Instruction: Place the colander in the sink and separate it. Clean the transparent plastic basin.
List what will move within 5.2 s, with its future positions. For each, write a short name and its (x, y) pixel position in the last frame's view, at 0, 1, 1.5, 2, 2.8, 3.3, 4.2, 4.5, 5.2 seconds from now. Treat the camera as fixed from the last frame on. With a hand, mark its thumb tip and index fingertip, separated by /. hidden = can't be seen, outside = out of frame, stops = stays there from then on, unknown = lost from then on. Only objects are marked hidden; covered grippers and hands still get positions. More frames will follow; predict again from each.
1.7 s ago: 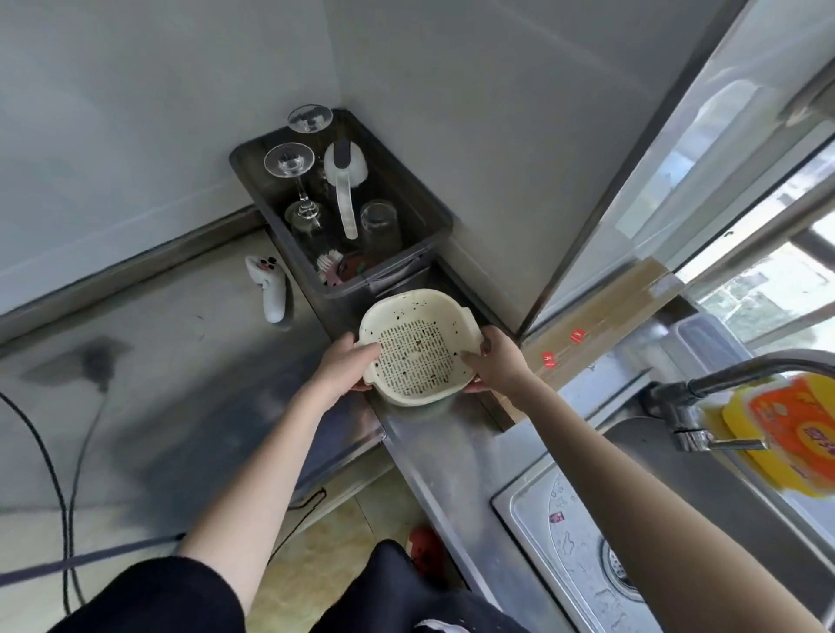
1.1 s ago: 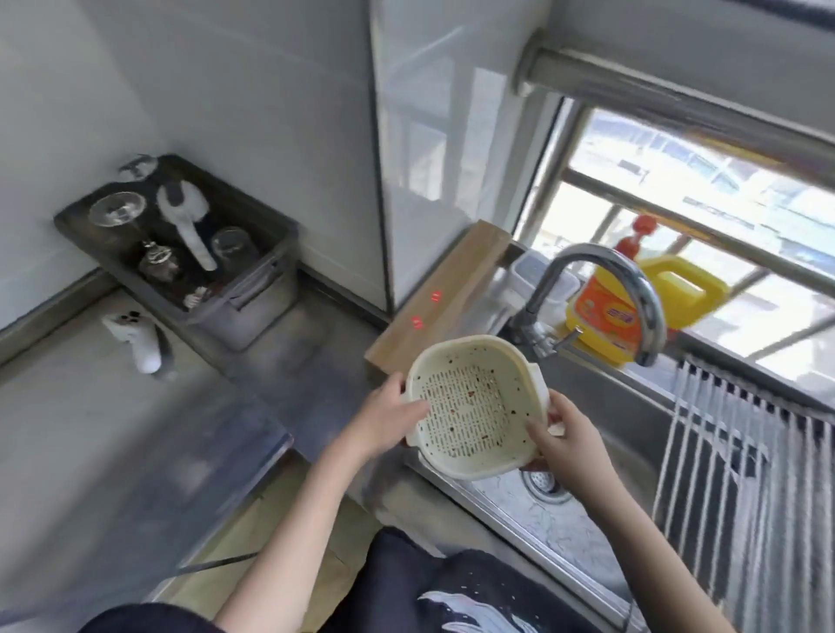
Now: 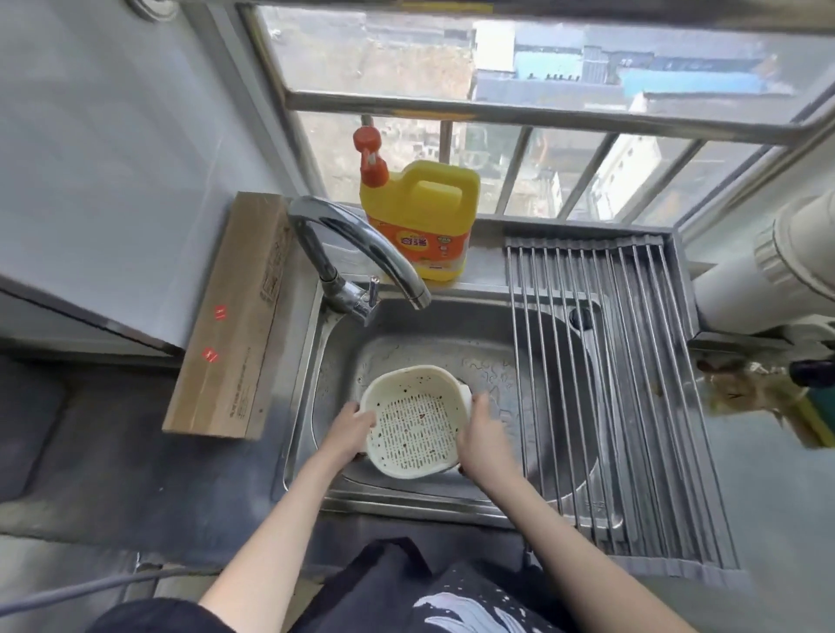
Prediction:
cream plastic colander: (415, 420) (481, 372) (512, 376) (499, 371) stops
mint green plastic colander: hidden (418, 422) (421, 421) (418, 416) (532, 418) (528, 434) stops
transparent plastic basin: hidden hidden hidden hidden (419, 411) (422, 413) (409, 398) (391, 392) (408, 428)
left hand: (370, 419)/(372, 412) (381, 419)/(375, 408) (388, 413)/(371, 405) (384, 407)/(383, 401) (390, 403)/(374, 392) (384, 421)/(378, 409) (368, 394)/(365, 397) (343, 417)/(351, 407) (379, 393)/(372, 402)
right hand: (469, 424)/(471, 399) (479, 425)/(507, 419) (503, 411)/(518, 430) (462, 425)/(483, 426) (464, 466)/(475, 451) (520, 445)/(489, 450) (442, 415)/(431, 408) (436, 414)/(424, 418) (470, 370)/(465, 398)

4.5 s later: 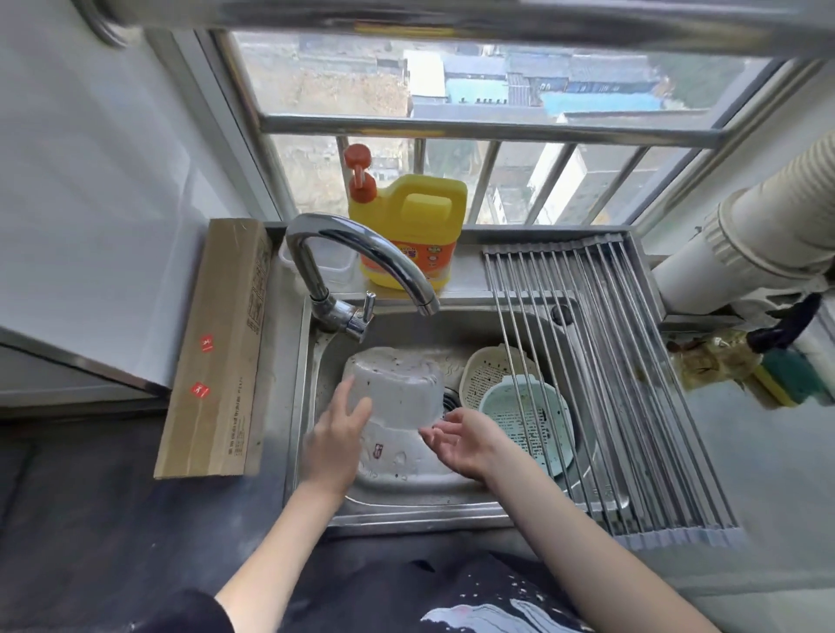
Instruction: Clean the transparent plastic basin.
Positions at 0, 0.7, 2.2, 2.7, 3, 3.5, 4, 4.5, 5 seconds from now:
transparent plastic basin: (395, 405) (422, 437) (406, 262) (396, 319) (395, 372) (398, 402) (421, 379) (419, 385) (432, 377)
left hand: (347, 437)/(358, 425) (388, 406)/(383, 416) (341, 285)/(336, 290) (345, 354)/(333, 365) (336, 399)/(318, 413) (351, 421)/(344, 428) (374, 396)/(362, 405) (372, 407)/(359, 412) (384, 399)/(373, 407)
right hand: (444, 420)/(430, 428) (474, 372)/(473, 400) (271, 129)/(314, 162) (314, 126)/(321, 136) (445, 184)/(429, 190) (362, 316)/(360, 308) (378, 306)/(387, 311) (388, 319)/(388, 324) (478, 367)/(489, 376)

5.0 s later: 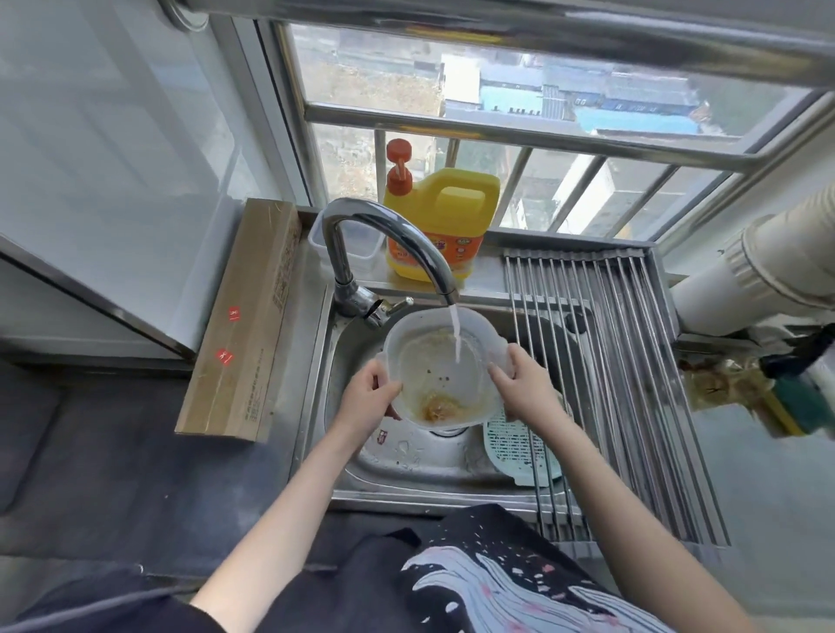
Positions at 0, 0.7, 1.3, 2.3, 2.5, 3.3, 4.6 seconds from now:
left hand: (396, 384)/(385, 390) (400, 382)/(392, 391) (397, 384)/(391, 394) (401, 395)/(395, 401) (402, 409)/(396, 414) (401, 395)/(401, 383) (389, 388)/(394, 375)
right hand: (489, 363)/(499, 373) (495, 376)/(496, 388) (480, 393)/(481, 389) (480, 401)/(480, 402) (489, 390)/(495, 383) (454, 386)/(453, 344) (420, 341)/(420, 334)

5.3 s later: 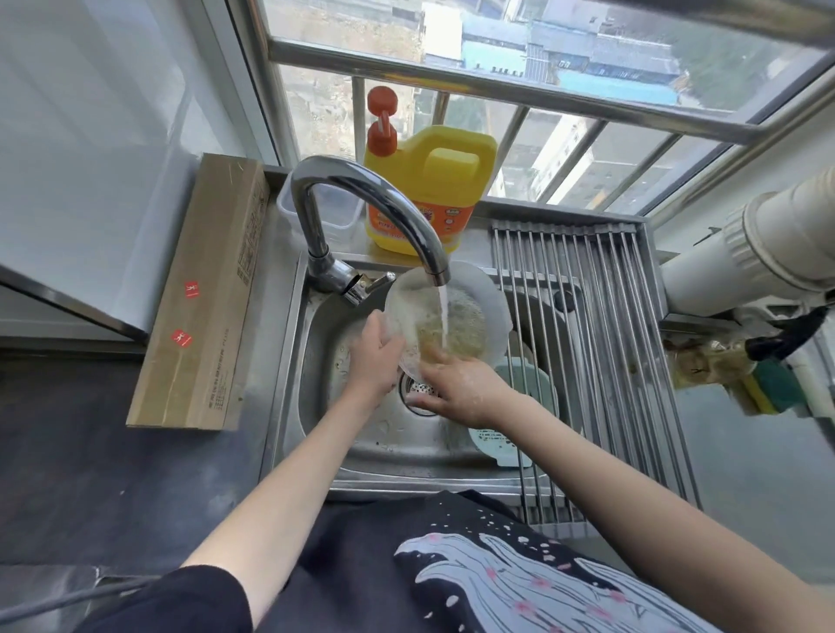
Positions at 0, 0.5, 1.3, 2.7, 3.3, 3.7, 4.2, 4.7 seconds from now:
transparent plastic basin: (447, 322) (453, 320) (417, 357) (467, 400) (430, 347) (435, 358) (449, 333) (442, 345)
left hand: (395, 340)/(388, 340) (416, 352)/(417, 350) (357, 349)/(356, 346) unknown
right hand: (413, 393)/(420, 375) (471, 370)/(454, 370) (415, 392)/(396, 351) (480, 343)/(492, 335) (483, 373)/(473, 336) (483, 360)/(482, 357) (502, 340)/(501, 344) (492, 353)/(491, 352)

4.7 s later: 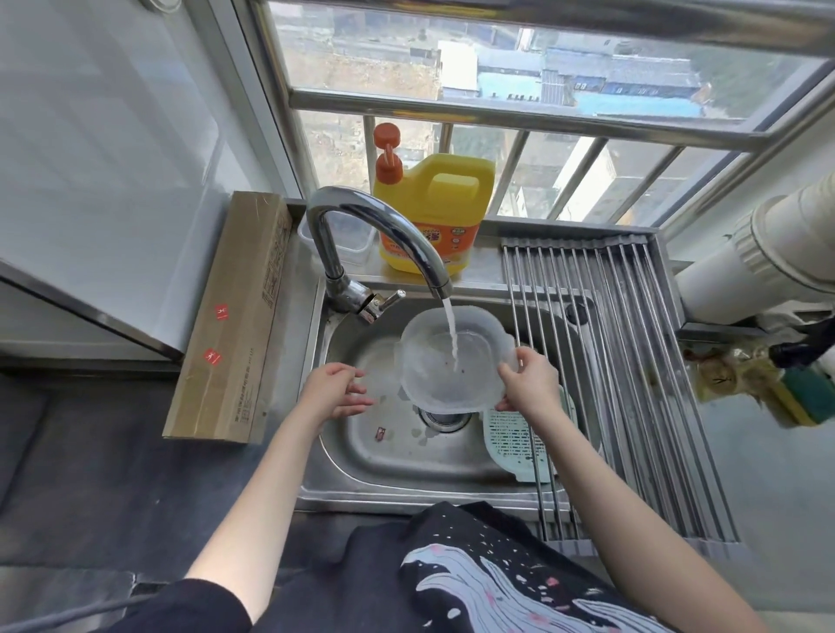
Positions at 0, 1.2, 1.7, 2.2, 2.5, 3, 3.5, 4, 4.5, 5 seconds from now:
transparent plastic basin: (454, 359) (452, 371) (433, 385) (435, 366) (428, 383) (404, 413) (408, 394) (459, 362) (459, 357) (460, 353)
left hand: (353, 373)/(364, 376) (355, 375)/(366, 375) (353, 379)/(358, 376) (358, 381)/(360, 381) (377, 379)/(366, 375) (384, 347)/(376, 364) (398, 323)/(396, 335) (377, 370)/(369, 377) (364, 377)/(368, 381) (360, 370)/(366, 381)
right hand: (503, 366)/(502, 365) (498, 382)/(495, 376) (481, 391)/(478, 380) (483, 384)/(483, 376) (476, 395)/(474, 384) (458, 451)/(459, 454) (436, 440)/(446, 439) (505, 365)/(503, 367) (501, 373)/(496, 367) (492, 379)/(488, 371)

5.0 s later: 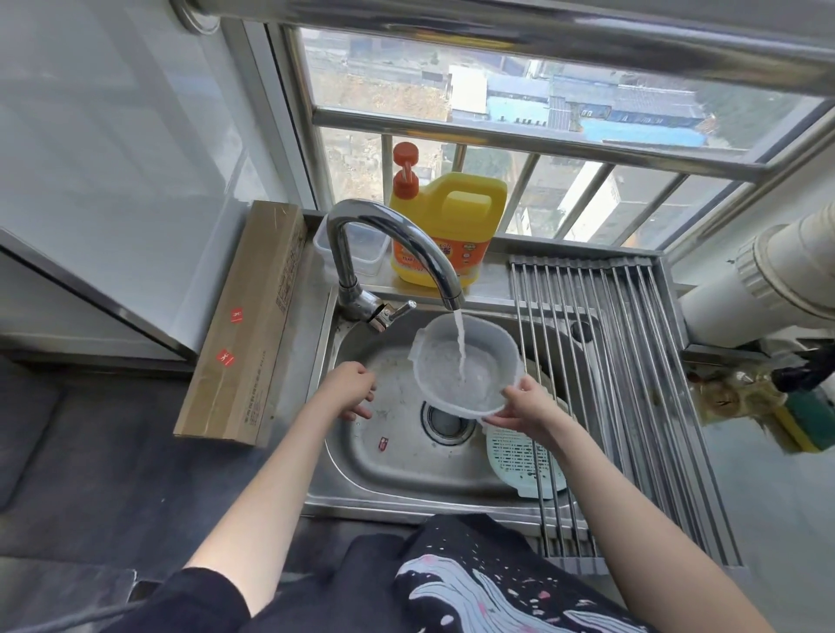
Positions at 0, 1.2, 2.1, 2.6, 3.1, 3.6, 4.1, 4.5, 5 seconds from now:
transparent plastic basin: (466, 365) (438, 398) (401, 391) (446, 394) (452, 385) (470, 379) (473, 357) (483, 343) (449, 364)
left hand: (368, 378)/(373, 389) (371, 355)/(382, 403) (377, 367)/(369, 389) (424, 369)/(405, 388) (404, 353)/(422, 359) (435, 330)/(449, 329) (447, 316)/(460, 313) (431, 304)/(454, 319) (426, 359)/(449, 382)
right hand: (497, 392)/(493, 383) (479, 422)/(474, 405) (480, 422)/(454, 407) (500, 363)/(487, 361) (491, 363)/(475, 369) (489, 382)/(464, 381) (497, 377)/(471, 375) (521, 363)/(504, 360) (479, 318)/(458, 332)

